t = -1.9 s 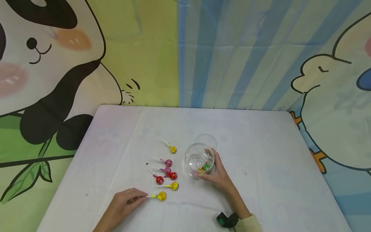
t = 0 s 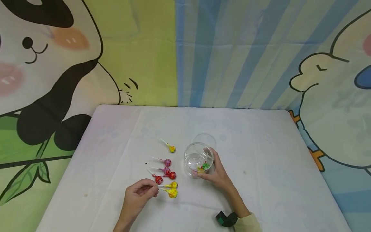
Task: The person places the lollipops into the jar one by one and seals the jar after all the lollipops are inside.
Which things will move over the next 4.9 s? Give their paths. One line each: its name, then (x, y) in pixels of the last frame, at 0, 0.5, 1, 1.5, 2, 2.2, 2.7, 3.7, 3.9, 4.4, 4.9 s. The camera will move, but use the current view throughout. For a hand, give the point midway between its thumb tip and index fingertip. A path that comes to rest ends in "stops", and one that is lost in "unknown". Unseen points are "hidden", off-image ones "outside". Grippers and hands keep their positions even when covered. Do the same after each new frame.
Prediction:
yellow lollipop: (172, 193) (187, 171) (197, 161) (198, 166) (195, 164) stops
left hand: (155, 186) (171, 167) (188, 159) (193, 161) (177, 157) (159, 162) (136, 172) (131, 175) (138, 173) (150, 172) (149, 169)

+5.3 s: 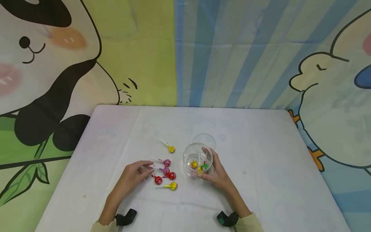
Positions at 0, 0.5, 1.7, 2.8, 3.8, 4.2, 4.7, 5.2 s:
pink lollipop: (165, 171) (164, 167) (200, 161) (201, 158) stops
left hand: (150, 169) (151, 168) (196, 158) (189, 161) (149, 187) (152, 189) (156, 190) (159, 191)

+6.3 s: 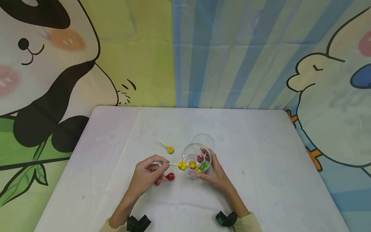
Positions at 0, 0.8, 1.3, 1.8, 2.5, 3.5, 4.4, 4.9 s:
yellow lollipop: (182, 166) (195, 159) (199, 160) (199, 164) stops
pink lollipop: (165, 163) (165, 163) (165, 163) (165, 163) (165, 163) (165, 163) (169, 152) (192, 156)
left hand: (167, 166) (189, 157) (196, 160) (197, 162) (184, 160) (140, 167) (153, 152) (177, 154)

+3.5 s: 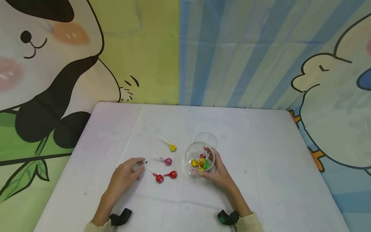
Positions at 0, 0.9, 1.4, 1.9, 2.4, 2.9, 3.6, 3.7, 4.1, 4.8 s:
pink lollipop: (168, 161) (172, 151) (196, 155) (201, 159) (203, 162) (203, 162) (197, 165) stops
left hand: (143, 165) (157, 150) (181, 153) (191, 156) (199, 157) (198, 154) (176, 151) (167, 153) (149, 171) (142, 172)

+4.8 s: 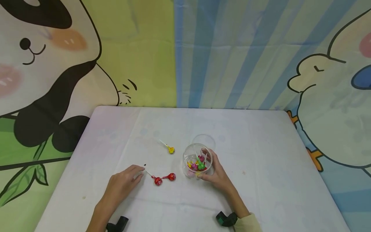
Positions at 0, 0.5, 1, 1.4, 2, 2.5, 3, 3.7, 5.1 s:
red lollipop: (158, 181) (158, 181) (157, 181) (161, 179) (160, 170) (185, 157) (196, 158) (198, 159) (193, 156)
left hand: (140, 175) (144, 175) (144, 177) (144, 179) (143, 168) (169, 156) (189, 157) (195, 159) (146, 176)

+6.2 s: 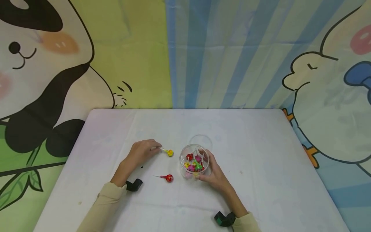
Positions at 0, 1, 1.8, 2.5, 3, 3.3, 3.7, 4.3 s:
yellow lollipop: (169, 153) (180, 150) (186, 154) (190, 160) (193, 161) (191, 160) stops
left hand: (159, 150) (166, 149) (181, 155) (187, 157) (191, 158) (189, 156) (161, 168) (154, 178)

